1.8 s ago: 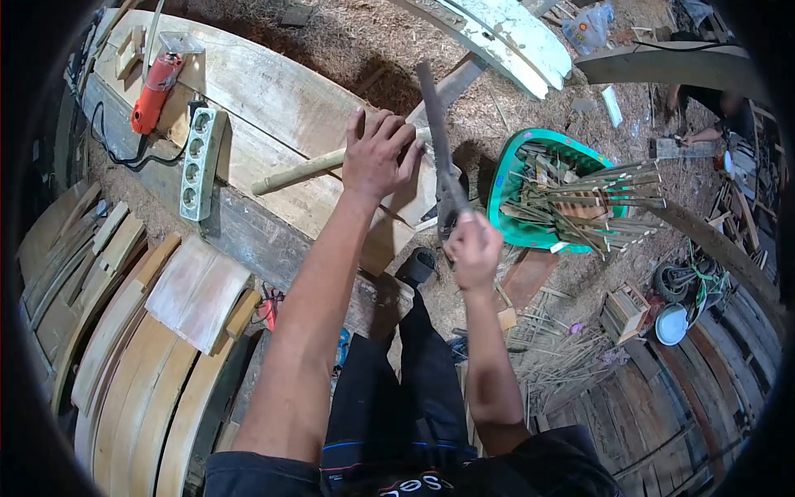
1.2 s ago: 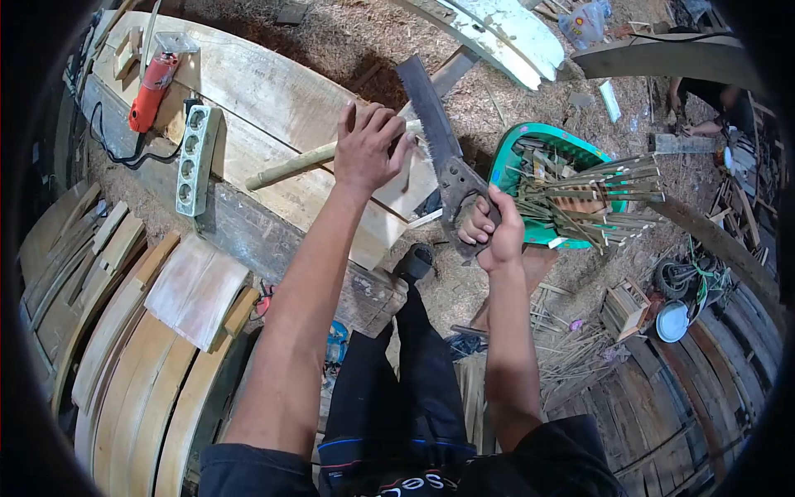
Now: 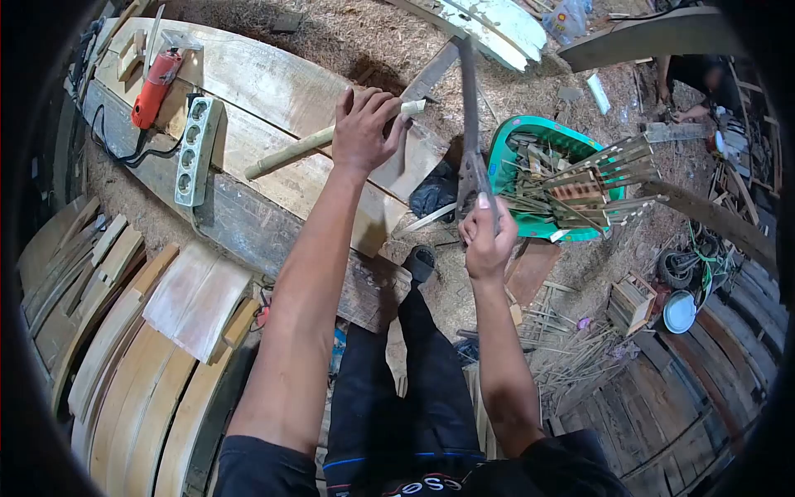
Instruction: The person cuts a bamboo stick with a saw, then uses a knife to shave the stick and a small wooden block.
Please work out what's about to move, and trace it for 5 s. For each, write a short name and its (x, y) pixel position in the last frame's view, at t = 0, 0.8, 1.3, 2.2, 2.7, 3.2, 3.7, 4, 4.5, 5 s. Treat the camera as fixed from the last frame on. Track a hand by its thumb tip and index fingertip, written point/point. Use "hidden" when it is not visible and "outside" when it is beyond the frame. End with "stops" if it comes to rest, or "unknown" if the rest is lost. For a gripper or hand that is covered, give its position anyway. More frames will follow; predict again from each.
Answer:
split bamboo stick: (332, 134) (334, 161) (339, 157) (335, 147) (340, 140) (341, 136) (340, 135) (338, 131) (336, 133) (350, 127)
hand saw: (472, 149) (443, 220) (444, 186) (456, 208) (445, 169) (461, 169) (438, 128) (450, 163) (439, 132) (467, 149)
left hand: (402, 117)/(398, 100) (405, 158)/(406, 141) (411, 146)/(407, 130) (397, 136)/(396, 123) (409, 119)/(404, 102) (407, 120)/(403, 104) (409, 118)/(402, 105) (410, 118)/(405, 103) (415, 125)/(406, 110) (423, 130)/(411, 112)
right hand: (482, 196)/(476, 219) (449, 273)/(449, 284) (451, 230)/(452, 244) (460, 256)/(460, 267) (456, 214)/(454, 231) (478, 234)/(470, 251) (449, 166)/(451, 189) (467, 213)/(461, 231) (453, 165)/(447, 187) (503, 186)/(489, 204)

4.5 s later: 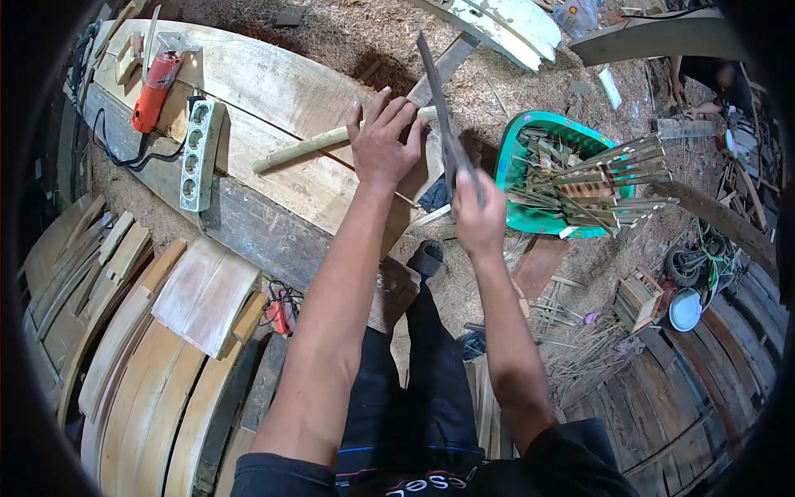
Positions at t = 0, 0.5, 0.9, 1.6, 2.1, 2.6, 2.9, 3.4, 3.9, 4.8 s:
split bamboo stick: (343, 135) (357, 129) (358, 153) hidden hidden hidden outside (493, 354) (510, 316) (513, 294)
hand saw: (450, 137) (478, 153) (541, 140) hidden hidden hidden (586, 490) (516, 371) (496, 358) (490, 351)
left hand: (425, 127)/(415, 111) (433, 132)/(420, 114) (423, 159)/(418, 150) unknown
right hand: (464, 172)/(457, 193) (514, 192)/(500, 211) (495, 184)/(499, 186) unknown

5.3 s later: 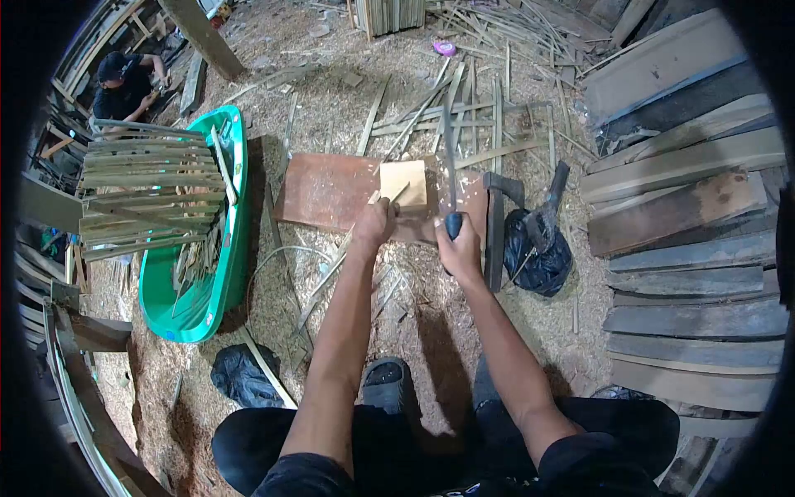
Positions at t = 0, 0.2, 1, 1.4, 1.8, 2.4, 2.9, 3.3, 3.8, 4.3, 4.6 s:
split bamboo stick: (359, 239) (353, 238) (349, 234) (347, 235) (354, 235) (352, 230) (357, 237) (360, 241) (363, 246) (378, 239) (401, 258)
long black-handled knife: (452, 199) (436, 215) (421, 219) (418, 215) (424, 219) (436, 176) (437, 196) (426, 223) (435, 189) (452, 193) (471, 221)
left hand: (395, 202)/(387, 209) (394, 209)/(384, 216) (392, 211)/(376, 217) (392, 211)/(381, 212) (398, 214)/(382, 220) (394, 208)/(376, 218) (392, 202)/(382, 204) (392, 209)/(386, 212) (394, 205)/(388, 220) (412, 202)/(407, 213) (436, 220)/(431, 203)
right hand: (437, 221)/(448, 222) (427, 240)/(439, 240) (423, 243)/(433, 240) (420, 249)/(429, 241) (425, 248)/(434, 247) (427, 215)/(435, 216) (428, 226)/(435, 235) (423, 253)/(434, 252) (424, 226)/(430, 226) (437, 223)/(445, 223) (456, 247)/(466, 251)

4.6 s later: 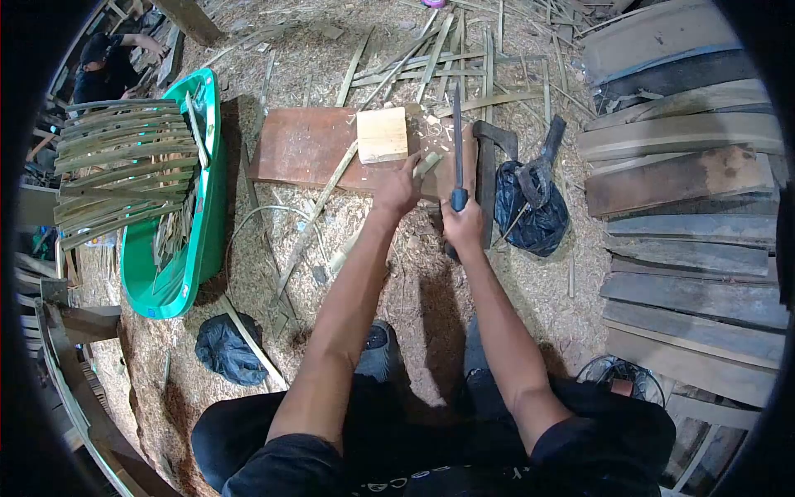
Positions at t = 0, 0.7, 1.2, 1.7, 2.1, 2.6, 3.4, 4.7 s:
split bamboo stick: (383, 212) (358, 209) (357, 208) (355, 208) (360, 217) (367, 218) stops
long black-handled knife: (458, 171) (423, 185) (422, 187) (418, 188) (421, 184) (416, 162) (418, 182) (435, 196)
left hand: (420, 170)/(415, 153) (384, 171)/(380, 160) (383, 168)/(379, 163) (383, 172)/(379, 171) (378, 177)/(374, 196) (381, 178)/(382, 200) (385, 180)/(383, 201) (388, 185)/(384, 177)
right hand: (442, 201)/(453, 205) (414, 210)/(429, 218) (413, 216)/(427, 213) (408, 216)/(423, 220) (410, 211)/(425, 217) (403, 205)/(416, 205) (411, 222)/(421, 217) (423, 224)/(435, 229)

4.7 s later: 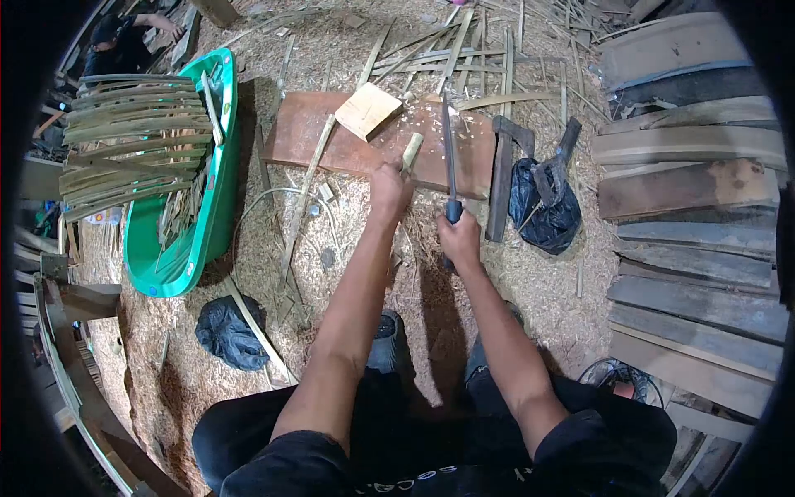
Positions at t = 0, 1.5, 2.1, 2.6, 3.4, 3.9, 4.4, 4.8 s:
split bamboo stick: (388, 203) (349, 168) stops
long black-handled knife: (452, 186) (437, 188) (441, 179) (440, 162) (439, 179) (437, 157) (448, 139) (448, 149)
left hand: (406, 173)/(401, 165) (389, 152)/(389, 151) (383, 153)/(382, 148) (382, 159)/(387, 152) (382, 157)/(389, 147) (380, 158)/(387, 148) stops
right hand: (439, 214)/(450, 219) (430, 216)/(440, 217) (433, 207)/(442, 216) (431, 195)/(441, 203) (430, 208)/(439, 216) (428, 193)/(438, 198) (429, 187)/(436, 190) (432, 190)/(440, 202)

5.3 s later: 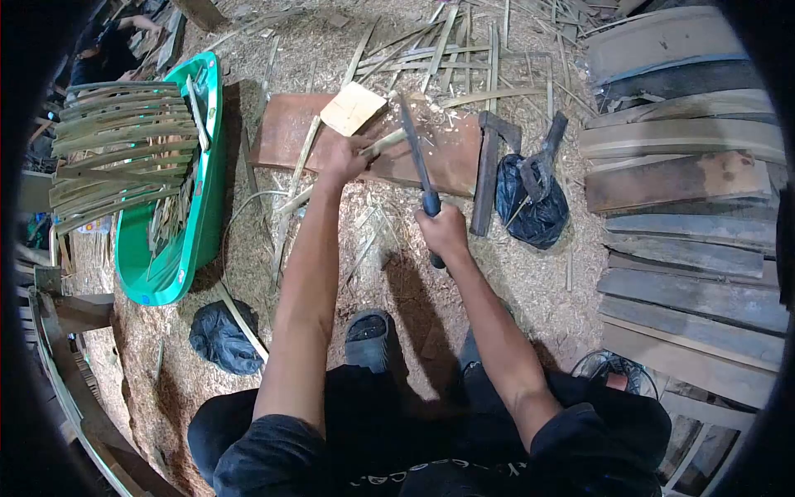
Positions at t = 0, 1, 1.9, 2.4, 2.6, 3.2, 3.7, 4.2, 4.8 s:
split bamboo stick: (344, 170) (344, 178) (348, 186) (380, 167) (398, 150) (371, 178) (349, 214) stops
long black-handled knife: (424, 180) (427, 197) (426, 191) (445, 124) (459, 76) (452, 139) (413, 178) (422, 172) (416, 187)
left hand: (375, 158)/(372, 148) (390, 157)/(383, 153) (387, 153)/(385, 153) (394, 126)/(394, 128) (402, 115)/(408, 115) (399, 131)/(390, 135) (394, 176)/(384, 185) (388, 180)/(383, 177) (390, 180)/(382, 179)
right hand: (418, 215)/(427, 223) (421, 216)/(431, 218) (419, 219)/(431, 221) (425, 157)/(435, 162) (429, 121)/(441, 122) (437, 159)/(448, 163) (408, 201)/(422, 202) (413, 195)/(424, 202) (412, 211)/(423, 216)

